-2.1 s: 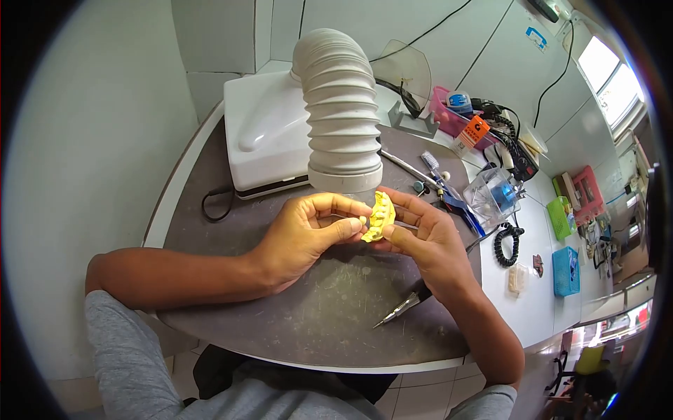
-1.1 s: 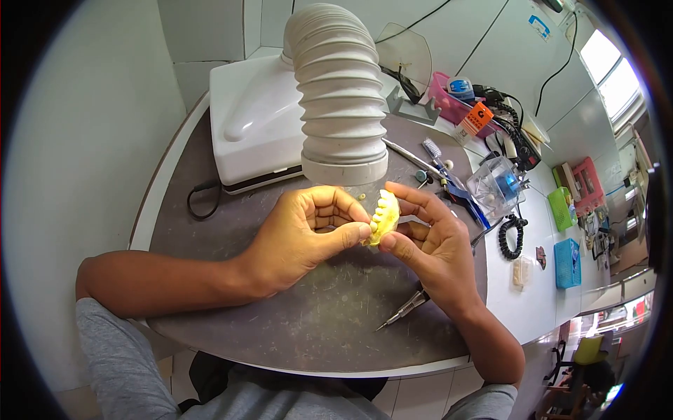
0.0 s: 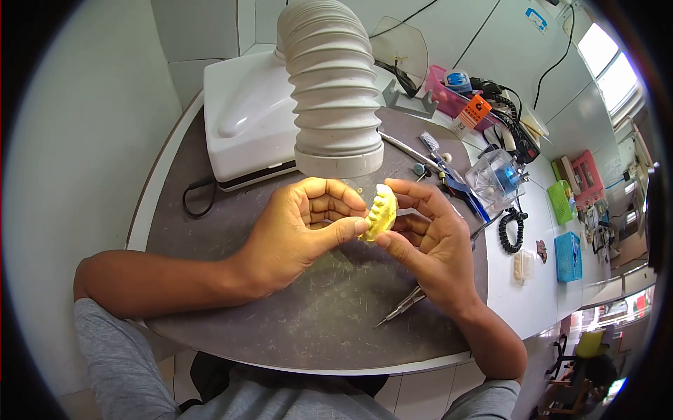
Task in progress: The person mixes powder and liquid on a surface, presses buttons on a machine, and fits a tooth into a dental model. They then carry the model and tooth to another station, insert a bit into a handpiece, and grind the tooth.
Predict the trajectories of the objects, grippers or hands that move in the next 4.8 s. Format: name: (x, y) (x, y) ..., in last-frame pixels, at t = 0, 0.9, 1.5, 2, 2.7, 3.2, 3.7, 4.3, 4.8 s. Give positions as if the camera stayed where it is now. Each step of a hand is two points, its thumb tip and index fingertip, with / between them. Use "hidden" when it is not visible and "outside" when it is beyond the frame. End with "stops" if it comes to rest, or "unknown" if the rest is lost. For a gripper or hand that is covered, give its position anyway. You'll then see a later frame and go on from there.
left hand: (363, 222)/(360, 206) (361, 226)/(363, 220) (364, 225)/(364, 220) (366, 221)/(369, 219) (366, 224)/(370, 220) (363, 207)/(363, 197) (361, 211)/(365, 200) (367, 227)/(368, 198) (368, 231)/(368, 199)
right hand: (379, 235)/(388, 181) (378, 235)/(383, 185) (379, 235)/(383, 185) (378, 235)/(389, 185) (376, 237)/(389, 183) (382, 229)/(386, 181) (386, 222)/(387, 188) (387, 219)/(380, 209) (383, 222)/(378, 216)

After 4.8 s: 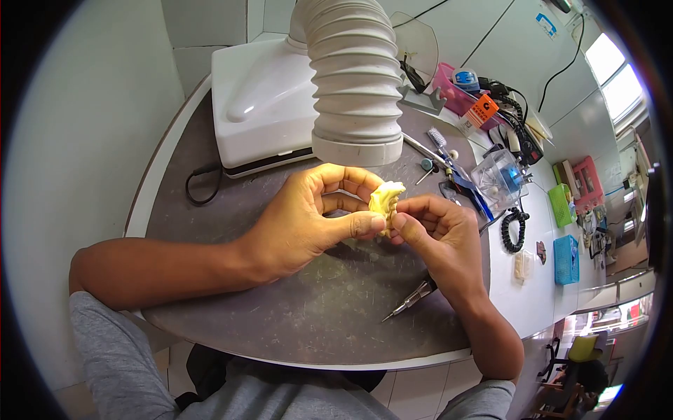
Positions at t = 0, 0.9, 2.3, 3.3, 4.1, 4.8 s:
yellow dental model: (385, 205) (385, 204) (357, 245) (361, 245) (368, 235) (371, 238)
small artificial tooth: hidden hidden (369, 239) (370, 241) (378, 227) (380, 231)
left hand: (381, 223)/(380, 191) (385, 210)/(383, 191) (349, 257)/(355, 216) (357, 246)/(362, 228) (359, 251)/(373, 217) (360, 256)/(376, 226)
right hand: (394, 215)/(388, 209) (399, 211)/(386, 212) (380, 244)/(376, 226) (381, 257)/(389, 243) (394, 242)/(396, 221) (396, 237)/(388, 219)

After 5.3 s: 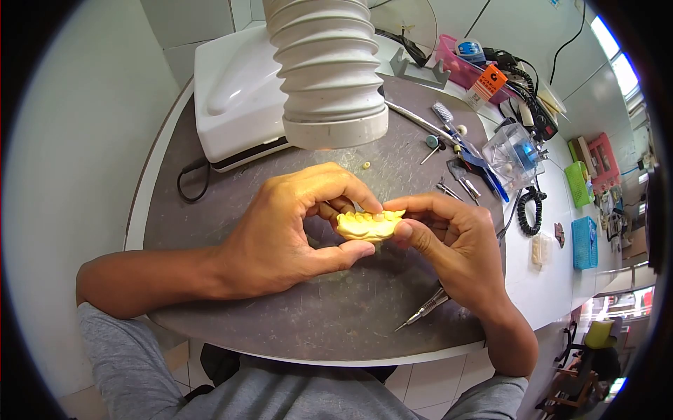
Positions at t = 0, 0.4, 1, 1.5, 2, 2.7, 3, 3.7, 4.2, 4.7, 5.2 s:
yellow dental model: (369, 226) (368, 227) (377, 215) (367, 235) (367, 239) (371, 235) (368, 238) (366, 251) (366, 251) (382, 219) (384, 222)
small artificial tooth: (379, 216) (378, 219) (375, 205) (363, 216) (362, 220) (361, 216) (361, 219) (365, 227) (366, 226) (372, 213) hidden
left hand: (357, 249)/(372, 209) (359, 249)/(373, 213) (373, 233)/(371, 204) (360, 210)/(357, 214) (360, 214)/(356, 214) (360, 211)/(355, 209) (360, 217)/(354, 208) (357, 235)/(353, 220) (358, 234)/(352, 218) (369, 211)/(373, 219) (368, 227)/(378, 200)
right hand: (395, 224)/(388, 204) (397, 223)/(386, 205) (389, 223)/(387, 183) (381, 236)/(372, 191) (376, 240)/(374, 191) (373, 261)/(373, 194) (371, 264)/(371, 193) (360, 277)/(381, 216) (359, 280)/(384, 214) (381, 239)/(407, 185) (400, 223)/(401, 176)

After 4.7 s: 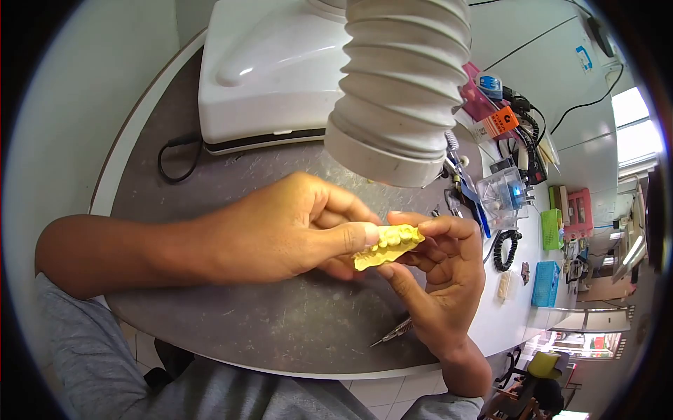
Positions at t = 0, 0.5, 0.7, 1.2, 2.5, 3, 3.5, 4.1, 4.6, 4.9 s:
yellow dental model: (388, 246) (390, 249) (389, 250) (391, 253) (368, 263) (370, 253) (346, 229) stops
black and silver rotary handpiece: (401, 328) (401, 328) (401, 328) (401, 328) (401, 328) (401, 328) (432, 316) (506, 407) (468, 348) (462, 328)
thin metal bur: (374, 344) (374, 344) (374, 344) (374, 344) (374, 344) (374, 344) (374, 344) (449, 324) (516, 295) (492, 243)
left hand: (385, 241)/(378, 243) (381, 257)/(389, 226) (384, 260)/(388, 229) (384, 266)/(391, 235) (375, 241)/(360, 244) (381, 252)/(369, 236) (341, 245)/(377, 205) (463, 399)/(505, 357) (459, 369)/(452, 352) (460, 354)/(450, 342)
right hand: (382, 265)/(421, 216) (406, 253)/(415, 205) (403, 258)/(407, 214) (401, 258)/(407, 221) (384, 261)/(383, 219) (381, 257)/(385, 224) (436, 327)/(427, 310) outside/(529, 363) (530, 294)/(508, 280) (499, 214)/(485, 222)

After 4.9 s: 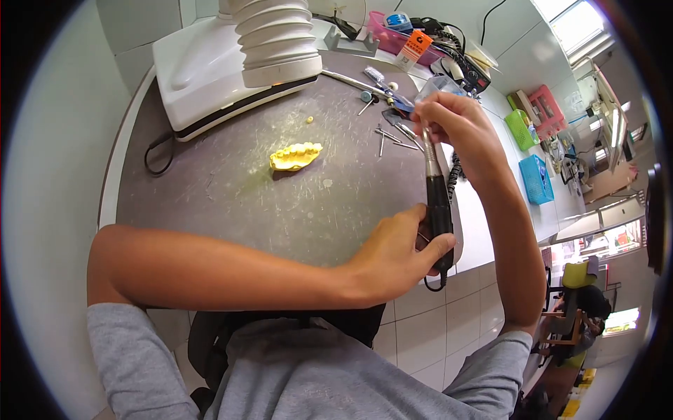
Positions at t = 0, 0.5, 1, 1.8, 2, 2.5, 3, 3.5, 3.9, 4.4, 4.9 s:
thin metal bur: (425, 124) (343, 107) stops
long metal bur: (414, 143) (414, 143) (419, 142) (436, 141) (413, 171) stops
metal grinding bur: (403, 132) (403, 132) (403, 132) (403, 132) (403, 132) (405, 130) (442, 121) (453, 124) (451, 126) (443, 133) (440, 135)
left hand: (452, 237)/(441, 235) (448, 237)/(436, 232) (450, 243)/(438, 232) (446, 258)/(437, 239) (449, 258)/(442, 236) (449, 254)/(438, 241) (450, 252)/(441, 234) (450, 254)/(439, 238) (451, 255)/(440, 237) (453, 251)/(441, 236) (452, 249)/(441, 234)
right hand: (418, 99)/(413, 112) (409, 121)/(411, 118) (428, 144)/(430, 143) (442, 146)/(441, 129) (430, 146)/(429, 138) (416, 130)/(411, 120) (448, 121)/(447, 111) (464, 113)/(448, 97) (461, 115)/(446, 99) (450, 122)/(438, 114) (448, 128)/(434, 119)

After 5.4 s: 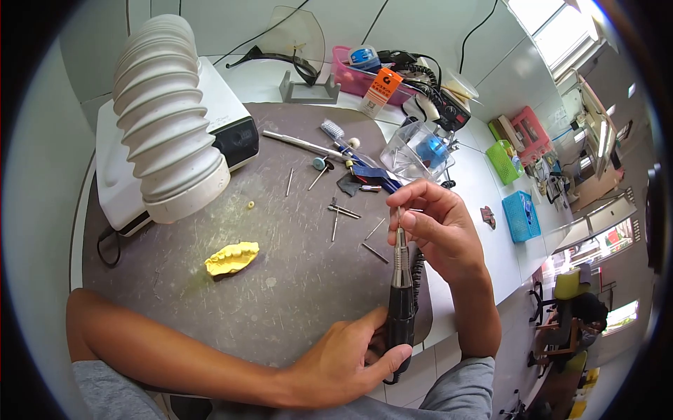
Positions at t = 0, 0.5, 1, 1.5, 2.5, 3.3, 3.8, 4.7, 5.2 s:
black and silver rotary handpiece: (401, 300) (390, 292) (389, 295) (391, 344) outside (453, 344) (449, 356) (411, 340) (288, 295)
metal grinding bur: (399, 216) (374, 204) (371, 201) (312, 299) outside hidden hidden hidden (296, 183)
left hand: (409, 344)/(400, 324) (403, 330)/(396, 317) (402, 325)/(406, 308) (411, 374)/(432, 339) (402, 412)/(434, 397) unknown
right hand: (404, 215)/(388, 196) (424, 215)/(411, 236) (387, 275)/(402, 281) outside outside (416, 311)/(401, 297) (416, 309)/(404, 290) (324, 301)/(340, 283) (257, 263)/(278, 234)

